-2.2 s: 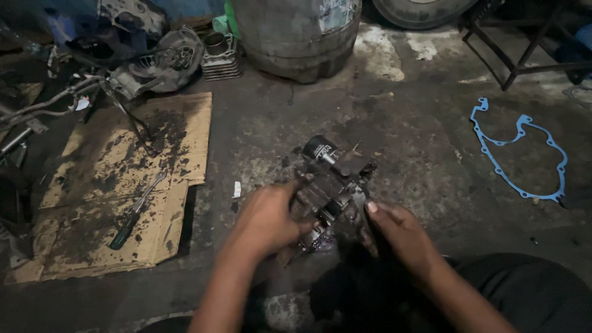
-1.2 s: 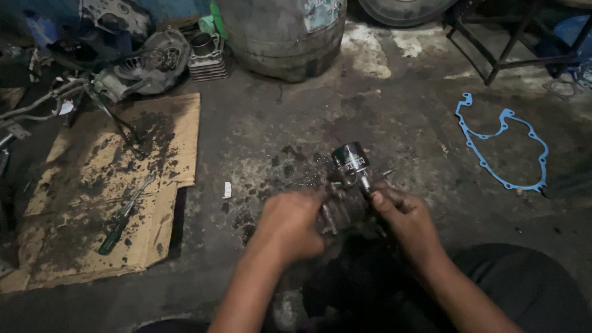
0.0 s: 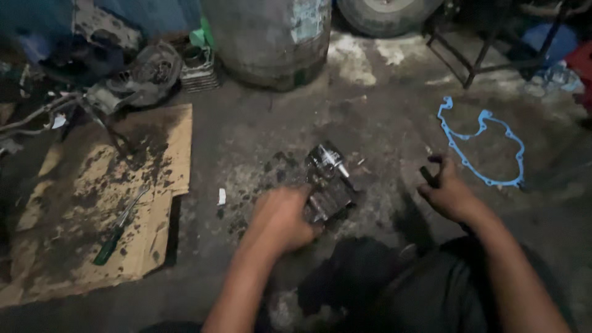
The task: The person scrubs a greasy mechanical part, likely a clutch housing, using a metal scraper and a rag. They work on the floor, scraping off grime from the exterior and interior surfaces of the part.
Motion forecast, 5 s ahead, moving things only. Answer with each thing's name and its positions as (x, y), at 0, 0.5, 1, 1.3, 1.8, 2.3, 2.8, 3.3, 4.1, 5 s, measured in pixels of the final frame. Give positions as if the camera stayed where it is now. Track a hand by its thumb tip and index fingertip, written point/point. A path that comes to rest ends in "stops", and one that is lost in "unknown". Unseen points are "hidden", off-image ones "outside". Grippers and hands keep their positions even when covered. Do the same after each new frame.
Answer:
flat metal scraper blade: (431, 176) (352, 206) (349, 208) (342, 210) (338, 205) (349, 212) (361, 205) (350, 214) (346, 210) (346, 222)
left hand: (315, 228)/(307, 198) (320, 224)/(311, 196) (323, 227)/(311, 198) (322, 227)/(310, 197) (315, 223)/(318, 203) (323, 224)/(313, 199) (323, 227)/(309, 201) (324, 222)/(312, 191) (322, 228)/(308, 199) (322, 229)/(308, 198)
right hand: (419, 185)/(430, 157) (346, 213)/(352, 207) (344, 209)/(348, 209) (347, 222)/(339, 198) (344, 209)/(343, 194) (354, 224)/(352, 207) (362, 212)/(361, 204) (357, 226)/(353, 212) (346, 213)/(346, 201) (345, 208)/(343, 224)

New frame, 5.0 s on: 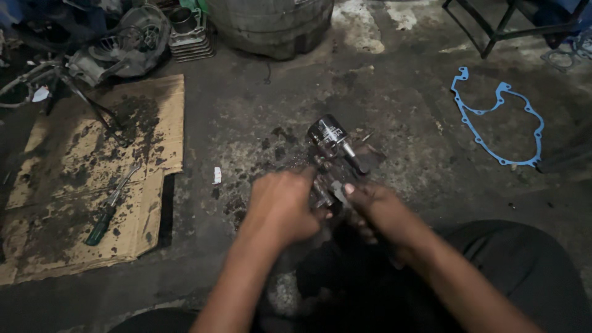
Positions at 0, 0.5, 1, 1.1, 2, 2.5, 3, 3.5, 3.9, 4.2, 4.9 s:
flat metal scraper blade: (350, 205) (344, 195) (371, 184) (360, 191) (349, 186) (355, 185) (354, 185) (367, 183) (373, 174) (362, 194) (358, 181)
left hand: (324, 216)/(309, 182) (325, 213)/(308, 177) (332, 215)/(308, 185) (332, 214)/(310, 185) (331, 218)/(312, 182) (330, 221)/(312, 178) (332, 218)/(314, 182) (336, 213)/(320, 186) (330, 212)/(311, 180) (327, 213)/(308, 179) (332, 213)/(313, 179)
right hand: (349, 191)/(346, 208) (343, 187)/(343, 186) (365, 182)/(367, 175) (352, 192)/(355, 184) (349, 190)/(348, 180) (353, 170)/(347, 179) (352, 184)/(356, 175) (360, 185)/(352, 172) (374, 176)/(375, 172) (358, 191)/(358, 186) (353, 185)/(355, 174)

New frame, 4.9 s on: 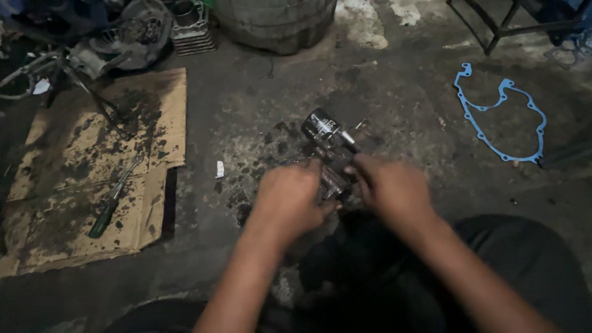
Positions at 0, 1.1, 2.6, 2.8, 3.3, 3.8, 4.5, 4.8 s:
flat metal scraper blade: (360, 174) (381, 152) (388, 173) (409, 167) (390, 153) (387, 156) (397, 157) (400, 160)
left hand: (334, 205)/(315, 171) (326, 204)/(313, 170) (327, 199)/(314, 165) (325, 201)/(311, 162) (322, 204)/(315, 167) (321, 204)/(312, 174) (322, 203)/(319, 159) (323, 200)/(313, 162)
right hand: (355, 177)/(357, 166) (362, 176)/(351, 149) (369, 186)/(356, 167) (389, 177)/(379, 161) (377, 171)/(363, 156) (377, 175)/(362, 166) (370, 177)/(356, 171) (394, 196)/(374, 173)

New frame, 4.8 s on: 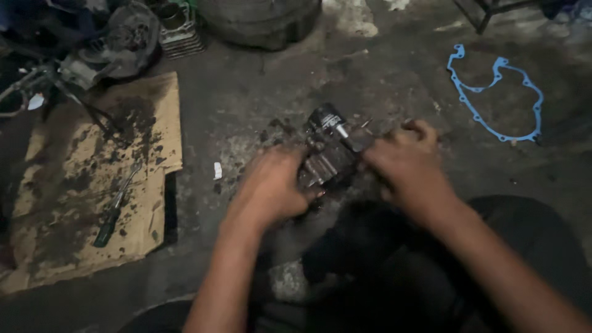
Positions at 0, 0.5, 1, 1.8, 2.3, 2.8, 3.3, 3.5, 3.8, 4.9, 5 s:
flat metal scraper blade: (393, 151) (363, 178) (350, 179) (369, 173) (354, 153) (351, 154) (354, 156) (350, 155) (343, 162) (354, 164) (351, 163)
left hand: (317, 195)/(305, 157) (316, 198)/(303, 159) (314, 199)/(302, 166) (319, 190)/(301, 155) (313, 184)/(290, 157) (313, 186)/(290, 156) (315, 195)/(297, 159) stops
right hand: (389, 187)/(368, 165) (375, 175)/(371, 166) (347, 168)/(352, 176) (366, 178)/(363, 160) (363, 159)/(354, 134) (362, 155)/(350, 135) (363, 156)/(361, 143) (361, 157)/(359, 142) (341, 162)/(344, 154) (353, 163)/(362, 159) (352, 165)/(355, 158)

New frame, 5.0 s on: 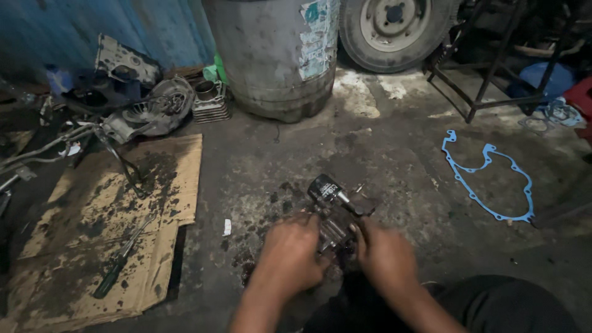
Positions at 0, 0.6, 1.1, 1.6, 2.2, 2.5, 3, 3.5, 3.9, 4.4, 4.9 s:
flat metal scraper blade: (358, 232) (353, 230) (379, 221) (374, 230) (367, 223) (358, 228) (360, 226) (356, 227) (359, 236) (364, 229) (353, 221)
left hand: (326, 259)/(314, 226) (328, 257)/(316, 218) (325, 255)/(310, 219) (327, 260)/(312, 221) (326, 254)/(313, 217) (326, 255)/(312, 221) (327, 252)/(313, 214) (329, 257)/(314, 220) (330, 257)/(316, 217) (327, 257)/(315, 224) (334, 262)/(319, 218)
right hand: (359, 235)/(361, 228) (352, 229)/(357, 224) (375, 219)/(380, 222) (383, 235)/(381, 222) (363, 224)/(370, 218) (356, 231)/(364, 227) (354, 224)/(359, 217) (355, 225)/(359, 217) (361, 239)/(363, 225) (362, 227)/(367, 216) (358, 219)/(360, 218)

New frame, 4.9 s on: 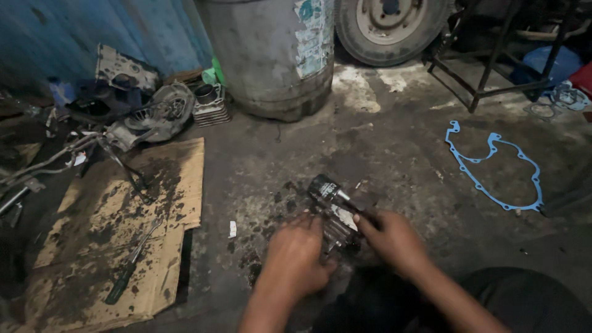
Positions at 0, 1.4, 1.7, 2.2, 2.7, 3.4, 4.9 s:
flat metal scraper blade: (352, 220) (366, 222) stops
right hand: (356, 218)/(358, 217) (362, 223)/(368, 215) (361, 223)/(367, 217) (367, 229)/(370, 221) (366, 226)/(371, 220) (368, 226)/(374, 218) (363, 228)/(368, 218)

